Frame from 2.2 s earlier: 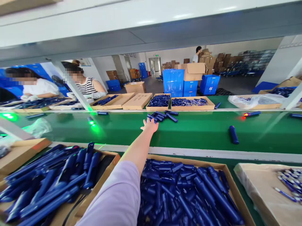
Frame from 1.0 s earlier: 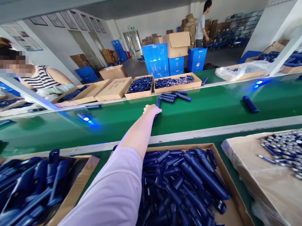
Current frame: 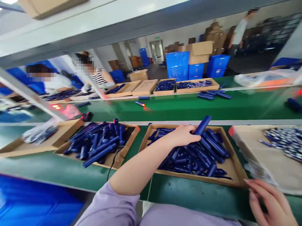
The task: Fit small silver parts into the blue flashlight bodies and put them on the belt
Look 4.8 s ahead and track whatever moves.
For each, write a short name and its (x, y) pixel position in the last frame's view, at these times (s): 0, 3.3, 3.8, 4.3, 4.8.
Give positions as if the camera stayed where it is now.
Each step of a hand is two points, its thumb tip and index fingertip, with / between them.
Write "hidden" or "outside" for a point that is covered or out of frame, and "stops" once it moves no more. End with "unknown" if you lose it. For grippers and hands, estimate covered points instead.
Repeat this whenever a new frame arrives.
blue flashlight body: hidden hidden (229, 187) (203, 145) (202, 149)

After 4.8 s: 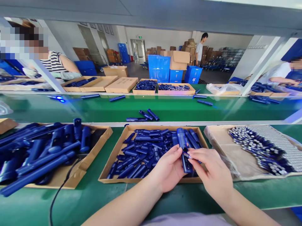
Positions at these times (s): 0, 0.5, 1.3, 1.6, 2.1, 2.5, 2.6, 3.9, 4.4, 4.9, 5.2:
blue flashlight body: (184, 151) (178, 148) (187, 150) (192, 147) (190, 149) (184, 144) (185, 146) (191, 159) (159, 146) (155, 144) (162, 138)
small silver-tipped battery: hidden hidden hidden (237, 146) (194, 155) hidden hidden hidden hidden hidden hidden
left hand: (183, 149)/(187, 146) (178, 146)/(181, 144) (186, 147)/(190, 145) (192, 147)/(193, 144) (191, 151)/(191, 150) (180, 144)/(185, 144) (182, 146)/(188, 146) (191, 154)/(195, 156) (158, 142)/(162, 144) (161, 146)/(160, 146) (167, 140)/(167, 138)
right hand: (193, 160)/(190, 156) (186, 168)/(181, 160) (246, 149)/(245, 148) (235, 150)/(235, 150) (198, 160)/(195, 160) (267, 157)/(265, 162) unknown

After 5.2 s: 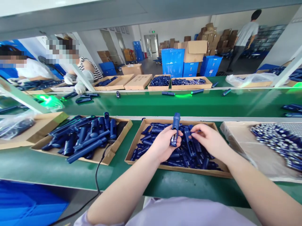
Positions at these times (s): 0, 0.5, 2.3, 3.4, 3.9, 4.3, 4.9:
blue flashlight body: (175, 129) (190, 136) (193, 140) (213, 149) (218, 152) (210, 149) (200, 144)
cardboard tray of silver batteries: (269, 149) (269, 149) (269, 149) outside outside outside outside
blue battery cover: (191, 130) (202, 142) hidden hidden hidden hidden hidden
left hand: (180, 131)/(180, 130) (201, 139)/(196, 135) (197, 136)/(198, 139) (222, 143)/(219, 147) (227, 147)/(224, 151) (218, 143)/(216, 146) (207, 139)/(205, 141)
right hand: (192, 135)/(192, 134) (206, 145)/(207, 133) outside outside outside unknown

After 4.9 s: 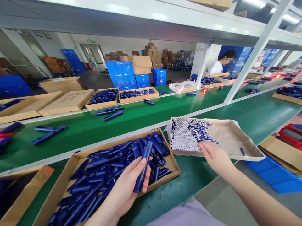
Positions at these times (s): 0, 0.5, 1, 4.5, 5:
blue flashlight body: (143, 166) (144, 163) (129, 155) hidden hidden
pair of blue flashlight bodies: hidden hidden hidden (124, 129) (110, 184)
left hand: (147, 158)/(150, 159) (148, 155)/(151, 155) (132, 147)/(137, 148) (116, 135)/(116, 133) (72, 156)/(80, 142)
right hand: (201, 146)/(199, 150) (173, 138)/(172, 128) (169, 141)/(168, 131) (181, 140)/(175, 135) (180, 140)/(175, 136)

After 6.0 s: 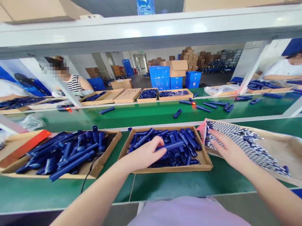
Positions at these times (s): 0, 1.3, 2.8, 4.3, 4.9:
blue flashlight body: hidden (170, 150) (170, 143) (174, 143) (172, 145)
small silver-tipped battery: hidden hidden hidden (188, 146) (174, 150)
left hand: (165, 148)/(164, 148) (170, 140)/(178, 142) (169, 141)/(173, 141) (171, 136)/(176, 135) (169, 138)/(174, 136)
right hand: (211, 140)/(207, 131) (206, 140)/(206, 144) (173, 164)/(168, 154) (187, 150)/(187, 145) (177, 152)/(173, 149)

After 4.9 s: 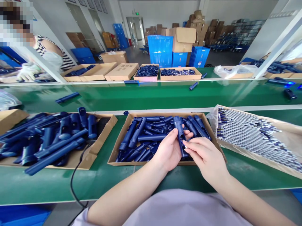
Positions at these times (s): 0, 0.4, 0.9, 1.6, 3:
left hand: (178, 128)/(183, 126) (175, 128)/(179, 126) (180, 130)/(185, 129) (183, 133)/(186, 133) (180, 130)/(188, 133)
right hand: (189, 148)/(182, 143) (182, 158)/(176, 143) (219, 139)/(218, 139) (188, 146)/(190, 148) (219, 139)/(216, 140)

